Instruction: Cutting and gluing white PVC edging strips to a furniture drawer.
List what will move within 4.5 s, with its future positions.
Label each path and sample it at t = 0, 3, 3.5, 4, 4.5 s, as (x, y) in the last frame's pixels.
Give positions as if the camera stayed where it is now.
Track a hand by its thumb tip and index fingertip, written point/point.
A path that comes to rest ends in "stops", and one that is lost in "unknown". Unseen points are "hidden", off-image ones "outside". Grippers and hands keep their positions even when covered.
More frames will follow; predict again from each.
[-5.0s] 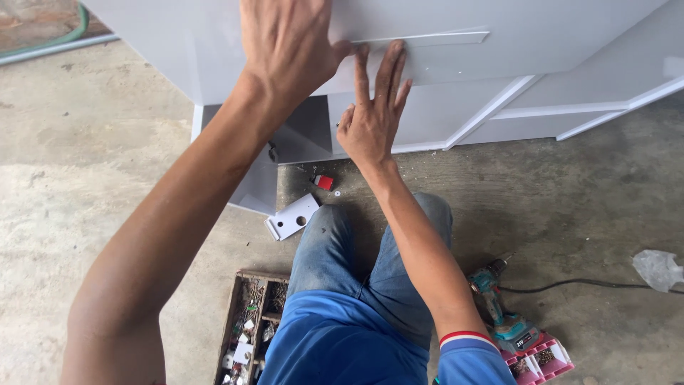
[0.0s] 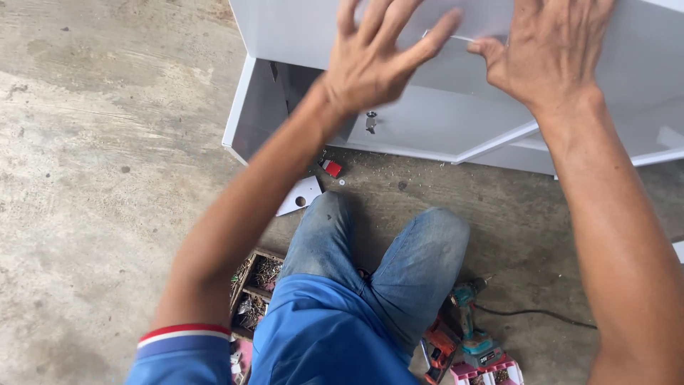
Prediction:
short white PVC edging strip: (457, 36) hidden hidden (529, 48) (536, 51)
left hand: (424, 44)/(416, 25) (432, 182)/(421, 171) unknown

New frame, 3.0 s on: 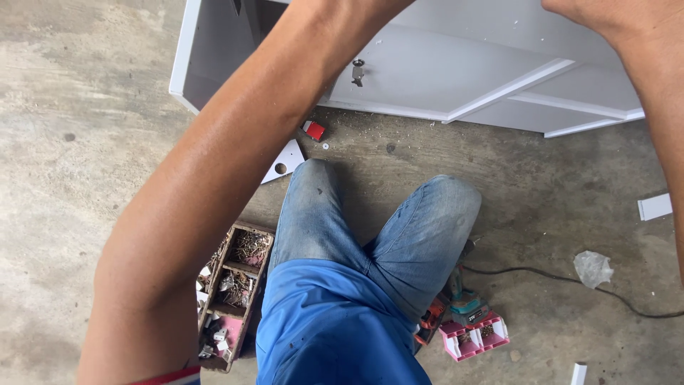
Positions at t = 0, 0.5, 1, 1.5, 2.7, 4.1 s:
short white PVC edging strip: hidden hidden outside outside (515, 104) outside

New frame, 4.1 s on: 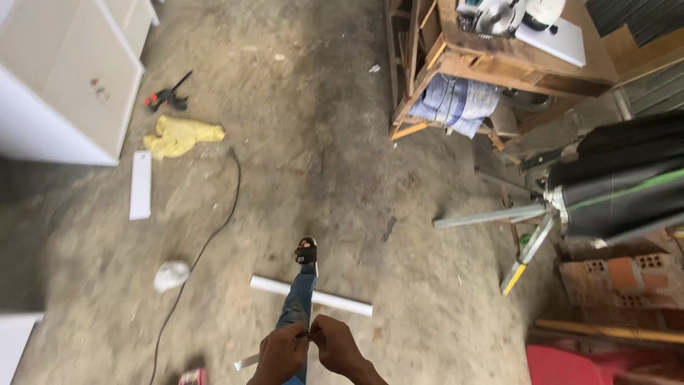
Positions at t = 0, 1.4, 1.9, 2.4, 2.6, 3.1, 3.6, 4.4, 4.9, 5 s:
short white PVC edging strip: (254, 360) outside outside outside outside outside outside outside outside outside
left hand: (306, 337)/(306, 333) outside outside outside outside outside outside outside outside outside
right hand: (313, 333)/(316, 332) outside outside outside outside outside outside outside outside outside

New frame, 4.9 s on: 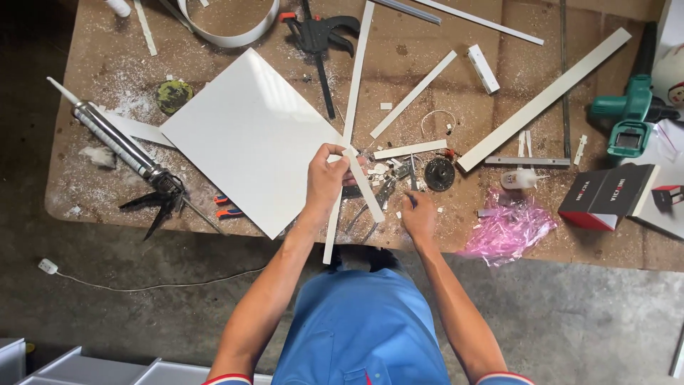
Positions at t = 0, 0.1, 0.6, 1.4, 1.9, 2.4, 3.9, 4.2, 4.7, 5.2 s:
short white PVC edging strip: (364, 186) (371, 183) (402, 189) (490, 215) (554, 298) (651, 379) outside outside outside outside
white glue bottle with nozzle: (519, 179) (519, 179) (519, 179) (519, 179) (511, 176) hidden outside outside outside outside
left hand: (347, 156)/(348, 155) (352, 158)/(351, 154) (386, 172)/(392, 170) (474, 192)/(477, 192) (514, 186)/(512, 166) unknown
right hand: (405, 200)/(408, 195) (412, 193)/(391, 194) (427, 211)/(412, 214) (511, 236)/(491, 237) (564, 323)/(554, 317) outside outside outside outside outside

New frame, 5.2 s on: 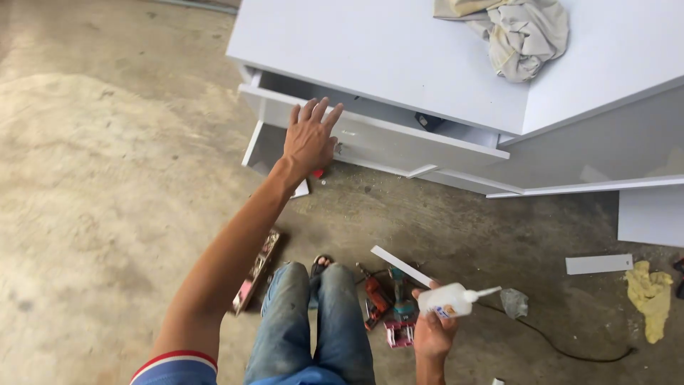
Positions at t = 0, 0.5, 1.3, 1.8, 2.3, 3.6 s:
short white PVC edging strip: (405, 268) (382, 213) (347, 181) (351, 183) (352, 180) (351, 177)
white cabinet drawer: (374, 139) (378, 123) (363, 169) (342, 181) stops
white glue bottle with nozzle: (447, 302) (400, 240) (370, 209) (368, 208) (344, 207) (339, 197)
left hand: (333, 140)/(338, 106) (339, 127)/(342, 111) (319, 166)/(331, 144) (325, 172)/(325, 149) stops
right hand: (432, 311)/(450, 283) (393, 247)/(415, 230) (364, 208)/(381, 187) (360, 206)/(378, 188) (334, 206)/(350, 191) (329, 199)/(342, 183)

